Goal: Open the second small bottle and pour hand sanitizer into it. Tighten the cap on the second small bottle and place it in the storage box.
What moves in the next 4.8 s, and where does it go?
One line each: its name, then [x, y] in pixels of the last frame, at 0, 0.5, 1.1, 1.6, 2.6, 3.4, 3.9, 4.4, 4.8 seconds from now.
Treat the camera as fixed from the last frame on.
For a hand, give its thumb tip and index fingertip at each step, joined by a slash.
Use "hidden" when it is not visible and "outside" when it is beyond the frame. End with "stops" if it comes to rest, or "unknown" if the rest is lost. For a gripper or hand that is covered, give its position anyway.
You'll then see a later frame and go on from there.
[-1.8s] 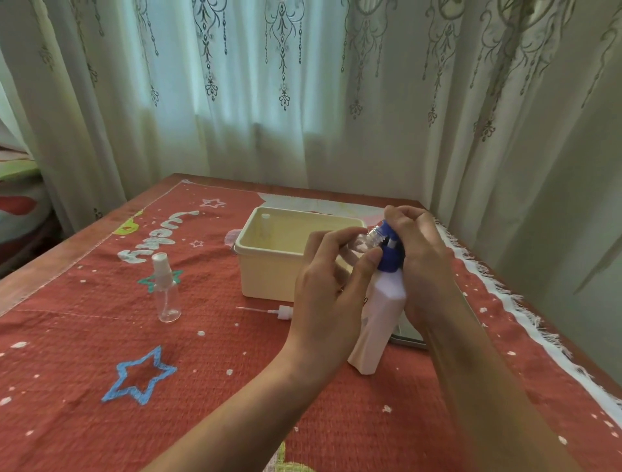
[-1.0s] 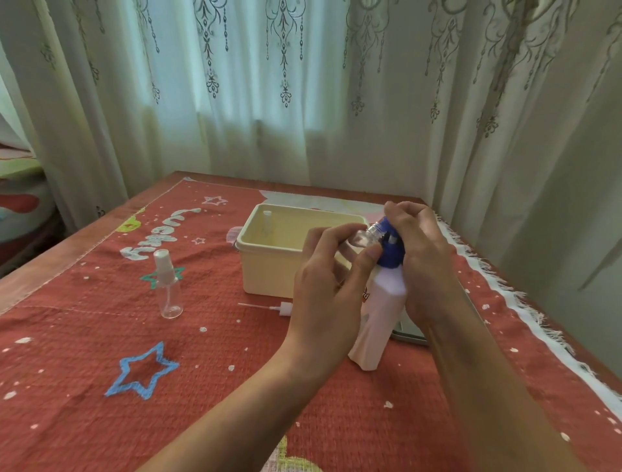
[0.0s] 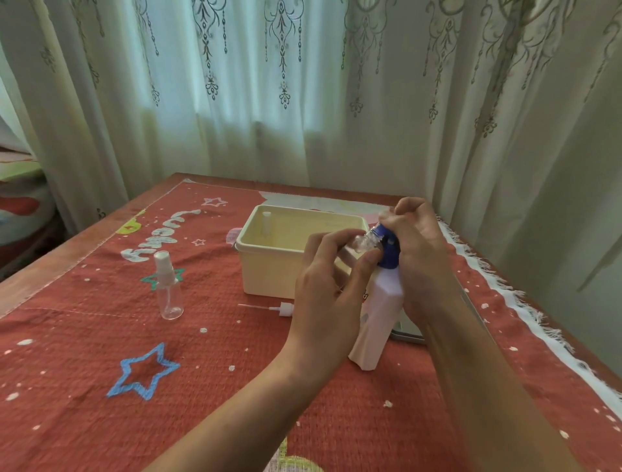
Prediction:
small clear plastic bottle: [356, 250] [354, 248] [355, 248] [356, 249] [354, 246] [356, 245] [352, 249] [293, 242] [247, 260]
left hand: [374, 247]/[366, 229] [371, 245]/[365, 228] [372, 245]/[366, 226] [373, 246]/[365, 230] [371, 242]/[365, 224] [374, 242]/[368, 224] [368, 247]/[364, 230] [312, 239]/[307, 224] [265, 264]/[263, 248]
right hand: [381, 212]/[388, 208] [382, 209]/[385, 208] [382, 209]/[384, 210] [382, 212]/[382, 212] [386, 200]/[380, 206] [386, 205]/[382, 209] [392, 199]/[377, 211] [384, 173]/[386, 171] [285, 256]/[277, 247]

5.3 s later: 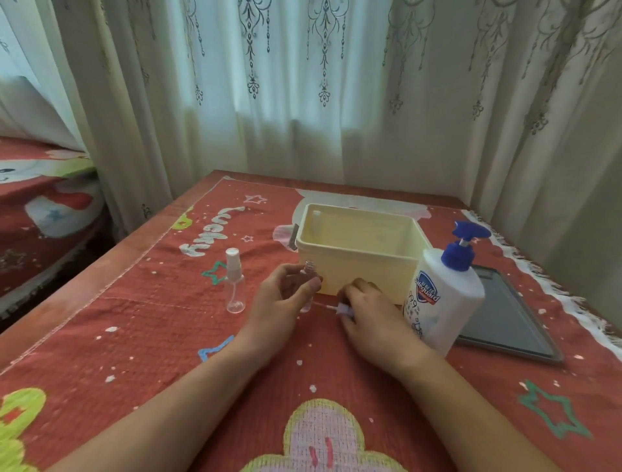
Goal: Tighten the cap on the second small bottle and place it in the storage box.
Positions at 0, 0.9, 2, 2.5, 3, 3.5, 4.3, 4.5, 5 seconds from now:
small clear plastic bottle: [306, 287] [334, 306] stops
white spray cap with tube: [345, 309] [388, 253] [344, 273] [341, 273] stops
left hand: [317, 284]/[311, 272] [340, 305]/[341, 288] stops
right hand: [338, 303]/[336, 298] [371, 254]/[372, 261] [338, 275]/[337, 267] [337, 277]/[337, 276] [340, 271]/[338, 256] [330, 281]/[339, 268] [331, 280]/[342, 279] [333, 278]/[333, 269] [334, 279]/[329, 272]

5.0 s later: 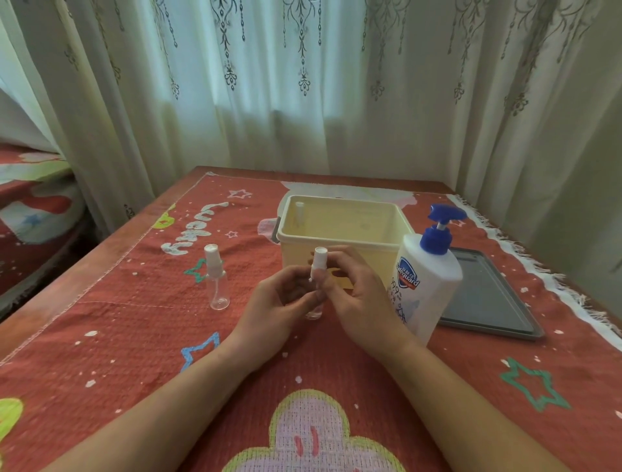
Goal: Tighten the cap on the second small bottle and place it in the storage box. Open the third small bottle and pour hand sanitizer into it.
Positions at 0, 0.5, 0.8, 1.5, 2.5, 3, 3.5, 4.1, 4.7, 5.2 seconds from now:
small clear plastic bottle: [315, 299] [316, 300] [315, 299] [314, 299] [316, 297] [304, 255] [312, 235] [318, 221] [312, 216] [312, 216]
white spray cap with tube: [319, 262] [324, 263] [321, 262] [321, 262] [326, 260] [315, 217] [316, 189] [313, 203] stops
small clear plastic bottle: [218, 291] [218, 291] [218, 291] [218, 291] [218, 291] [218, 291] [218, 291] [218, 291] [214, 279] [315, 285]
white spray cap with tube: [213, 259] [213, 259] [213, 259] [213, 259] [213, 259] [213, 259] [213, 259] [213, 259] [224, 249] [349, 275]
left hand: [323, 294]/[325, 276] [323, 296]/[327, 278] [324, 293]/[326, 274] [324, 293]/[325, 276] [327, 293]/[323, 276] [294, 279]/[297, 262] [297, 279]/[297, 266] [297, 278]/[297, 266] [286, 288]/[294, 270] [319, 300]/[309, 265]
right hand: [315, 269]/[310, 262] [312, 270]/[323, 268] [315, 269]/[311, 262] [313, 271]/[320, 261] [315, 268]/[327, 271] [301, 219]/[313, 227] [313, 190]/[319, 197] [320, 205]/[321, 210] [204, 253]/[216, 245] [333, 264]/[339, 274]

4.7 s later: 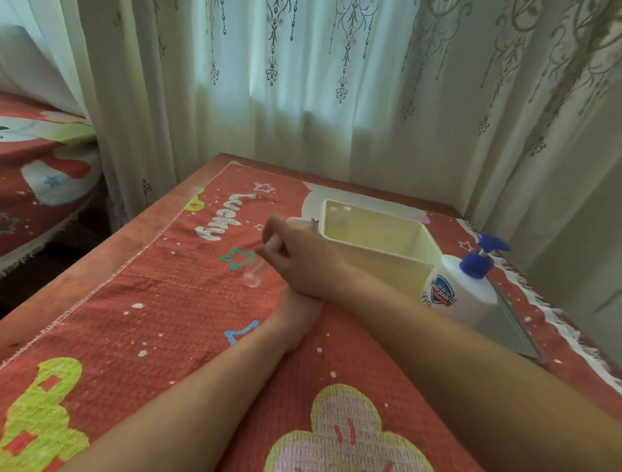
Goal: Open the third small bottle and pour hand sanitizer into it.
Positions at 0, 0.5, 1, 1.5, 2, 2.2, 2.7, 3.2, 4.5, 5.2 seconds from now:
small clear plastic bottle: [258, 270] [348, 288] [338, 295] [331, 291] [333, 287] [333, 287] [330, 288] [315, 269] [402, 268] [439, 266]
white spray cap with tube: [274, 243] [386, 284] [380, 290] [373, 289] [375, 289] [374, 290] [374, 287] [373, 286] hidden [376, 308]
left hand: [319, 287]/[328, 272] [356, 303]/[347, 269] [363, 296]/[359, 304] [357, 299]/[354, 291] [355, 301]/[355, 282] [356, 301]/[355, 282] [356, 296]/[357, 286] [328, 252]/[328, 276] [436, 267]/[427, 260] [479, 266]/[462, 252]
right hand: [257, 245]/[267, 239] [374, 272]/[378, 282] [367, 276]/[370, 294] [368, 280]/[360, 294] [365, 290]/[365, 282] [368, 282]/[363, 287] [365, 286]/[362, 281] [364, 287]/[367, 273] [463, 218]/[444, 216] [484, 224]/[474, 233]

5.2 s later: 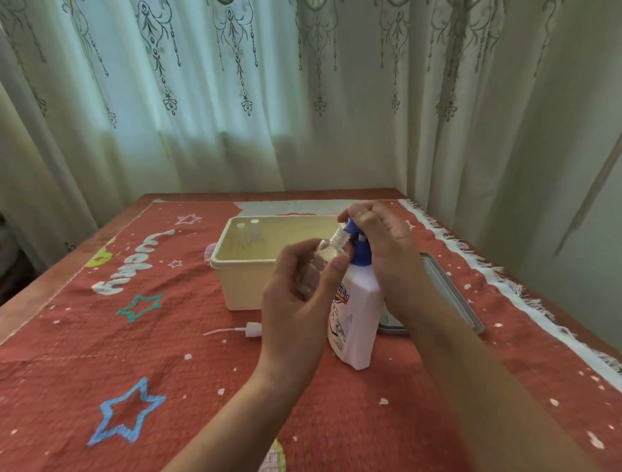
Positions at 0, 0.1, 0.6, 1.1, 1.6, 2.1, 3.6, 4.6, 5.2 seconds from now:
left hand: [344, 256]/[331, 243] [347, 255]/[335, 241] [353, 255]/[339, 238] [347, 253]/[339, 240] [350, 251]/[338, 239] [348, 247]/[338, 236] [345, 245]/[334, 234] [347, 249]/[336, 240] [347, 244]/[338, 233]

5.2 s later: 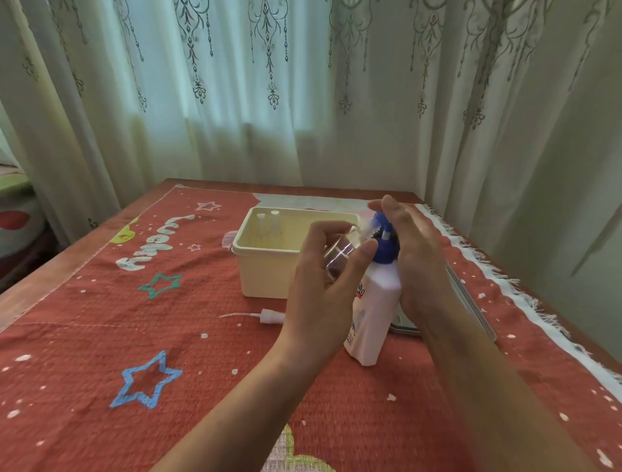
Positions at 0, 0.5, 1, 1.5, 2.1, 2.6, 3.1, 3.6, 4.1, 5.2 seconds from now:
right hand: [385, 200]/[370, 207] [383, 208]/[375, 209] [381, 211]/[381, 211] [390, 198]/[378, 201] [382, 210]/[383, 200] [385, 202]/[380, 206] stops

